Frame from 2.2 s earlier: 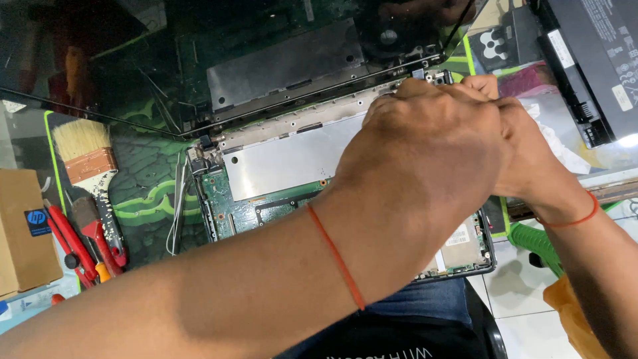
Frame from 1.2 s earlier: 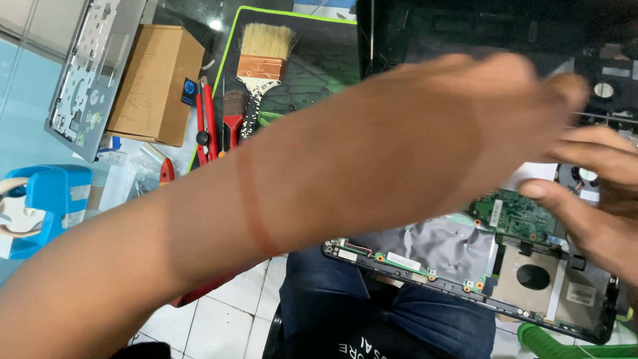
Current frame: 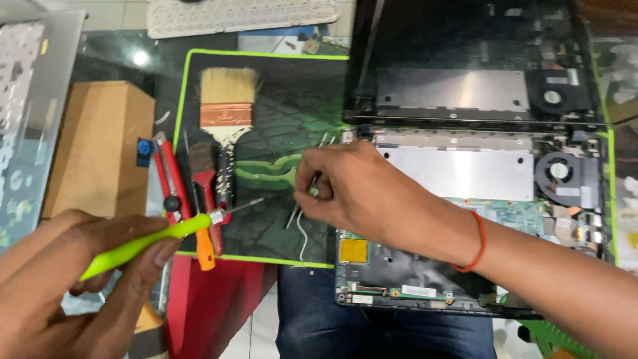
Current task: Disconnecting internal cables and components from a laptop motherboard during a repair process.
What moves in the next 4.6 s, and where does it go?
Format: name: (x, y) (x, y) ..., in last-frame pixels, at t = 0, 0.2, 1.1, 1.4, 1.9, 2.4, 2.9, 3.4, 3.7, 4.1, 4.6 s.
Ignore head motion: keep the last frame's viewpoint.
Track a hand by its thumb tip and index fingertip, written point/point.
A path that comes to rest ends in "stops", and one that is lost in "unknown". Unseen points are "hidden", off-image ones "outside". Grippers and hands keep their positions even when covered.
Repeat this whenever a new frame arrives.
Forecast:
lime green screwdriver: (164, 235) (258, 239) (426, 217) (448, 214) (495, 193) outside hidden hidden hidden hidden hidden
left hand: (168, 244)/(167, 221) (242, 269)/(252, 219) unknown
right hand: (301, 197)/(309, 198) (385, 224)/(396, 218) outside outside outside (636, 144)/(635, 135) (586, 181)/(593, 132) (568, 184)/(572, 150) (603, 152)/(621, 173) (596, 162)/(619, 171) (596, 157)/(629, 174)

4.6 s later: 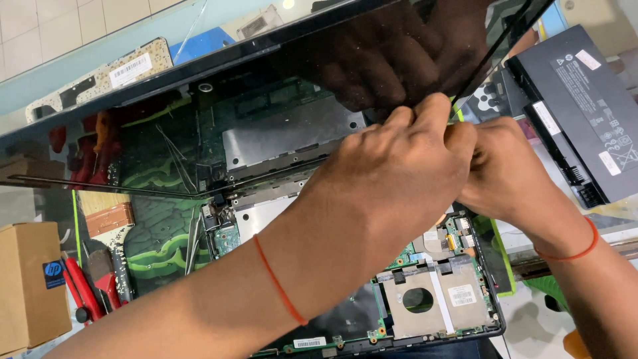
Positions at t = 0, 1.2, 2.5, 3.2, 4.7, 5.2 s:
lime green screwdriver: hidden hidden hidden hidden (362, 305) (141, 311)
left hand: (419, 165)/(434, 155) (431, 158)/(446, 161) (423, 175)/(443, 195) (412, 172)/(411, 193) (354, 313)/(346, 308) (147, 324)/(145, 327)
right hand: (446, 160)/(476, 172) (422, 162)/(442, 164) (443, 171)/(470, 170) (448, 175)/(452, 181) (449, 234)/(434, 205) unknown

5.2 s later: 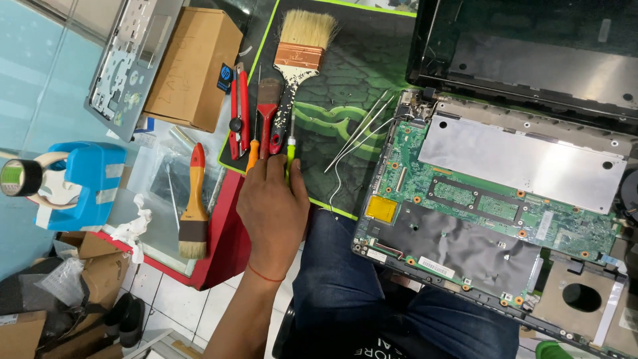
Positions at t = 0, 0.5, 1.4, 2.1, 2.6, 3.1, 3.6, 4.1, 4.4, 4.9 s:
metal tweezers: (359, 135) (359, 135) (581, 215) (606, 207) (612, 209) (573, 193) (559, 186) (560, 182) (558, 183) (555, 183)
multicolored fan cable with plug: hidden hidden outside outside outside outside (637, 208) stops
left hand: (295, 162)/(287, 164) (353, 157)/(342, 153) (571, 223)/(584, 203) (557, 203)/(583, 200) (562, 202)/(603, 193) (577, 180)/(564, 193) (540, 171)/(527, 187) (547, 167)/(534, 180) (546, 170)/(537, 183) (532, 167)/(534, 181)

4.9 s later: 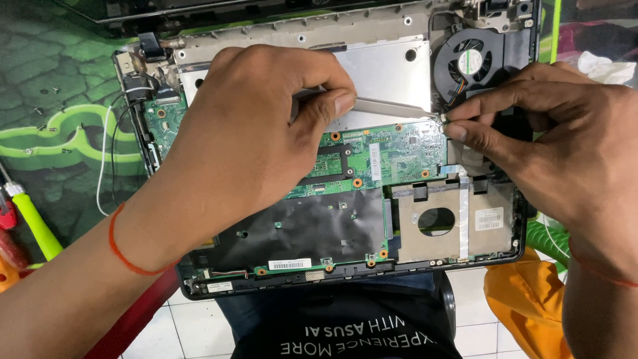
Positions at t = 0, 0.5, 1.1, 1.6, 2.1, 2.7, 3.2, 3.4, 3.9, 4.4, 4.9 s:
metal tweezers: (367, 106) (373, 105) (382, 102) (381, 104) (395, 109) (413, 115) (403, 118) (402, 120) (428, 124) (423, 123) (437, 126)
left hand: (328, 100)/(335, 121) (341, 100)/(335, 120) (344, 89)/(340, 117) (339, 89)/(335, 120) (361, 94)/(343, 122) (324, 99)/(363, 105) (294, 111)/(335, 128) (288, 118)/(335, 125) (320, 109)/(370, 125) (357, 115)/(400, 98) (331, 129)/(373, 127)
right hand: (449, 122)/(459, 108) (451, 120)/(462, 109) (447, 121)/(469, 128) (453, 126)/(461, 105) (453, 124)/(464, 114) (447, 128)/(464, 113) (453, 127)/(460, 117) (455, 125)/(458, 114) (451, 125)/(459, 113) (448, 121)/(458, 109) (445, 119)/(467, 117)

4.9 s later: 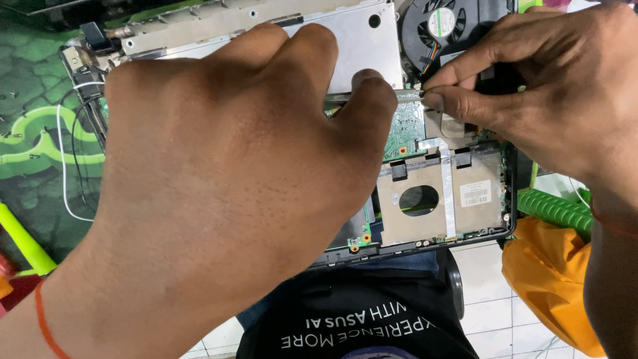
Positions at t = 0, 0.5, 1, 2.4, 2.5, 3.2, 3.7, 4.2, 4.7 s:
metal tweezers: (401, 96) (405, 98) (415, 97) (345, 88) (344, 89) (347, 93) stops
left hand: (288, 109)/(332, 103) (283, 125)/(334, 109) (268, 142)/(328, 119) (326, 109)/(322, 88) (321, 104)/(318, 92) (308, 102)/(324, 97) (322, 104)/(325, 97) (311, 95)/(328, 96) (309, 93)/(327, 97)
right hand: (420, 89)/(443, 84) (420, 87)/(438, 77) (418, 85)/(439, 73) (429, 103)/(430, 66) (431, 105)/(431, 71) stops

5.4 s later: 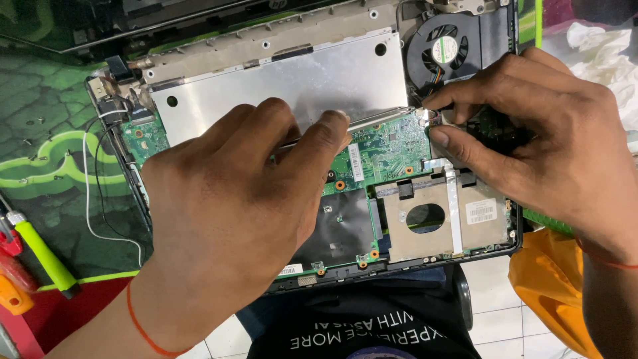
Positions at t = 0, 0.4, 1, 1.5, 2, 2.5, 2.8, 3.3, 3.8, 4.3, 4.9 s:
metal tweezers: (357, 125) (356, 123) (355, 129) (350, 132) (348, 192) (368, 168) (388, 161) (426, 159) (396, 160) (360, 169) (346, 179)
white ribbon cable with blue tip: (452, 187) (452, 187) (452, 187) (452, 187) (453, 191) (459, 204) (459, 196) (456, 196) (452, 193) stops
left hand: (308, 120)/(332, 125) (305, 117)/(332, 122) (320, 129)/(332, 144) (331, 151)/(325, 132) (322, 216)/(324, 186) (340, 189)/(341, 163) (361, 147)/(363, 162) (308, 161)/(339, 194) (269, 173)/(319, 184) (264, 159)/(302, 198) (294, 158)/(315, 193)
right hand: (432, 123)/(430, 101) (434, 125)/(428, 109) (433, 127)/(427, 108) (435, 129)/(425, 110) (447, 187)/(444, 156) (440, 181)/(441, 162) (466, 172)/(466, 166) (450, 173)/(453, 160) (445, 168)/(443, 153) (433, 164)/(436, 156) (447, 157)/(448, 154)

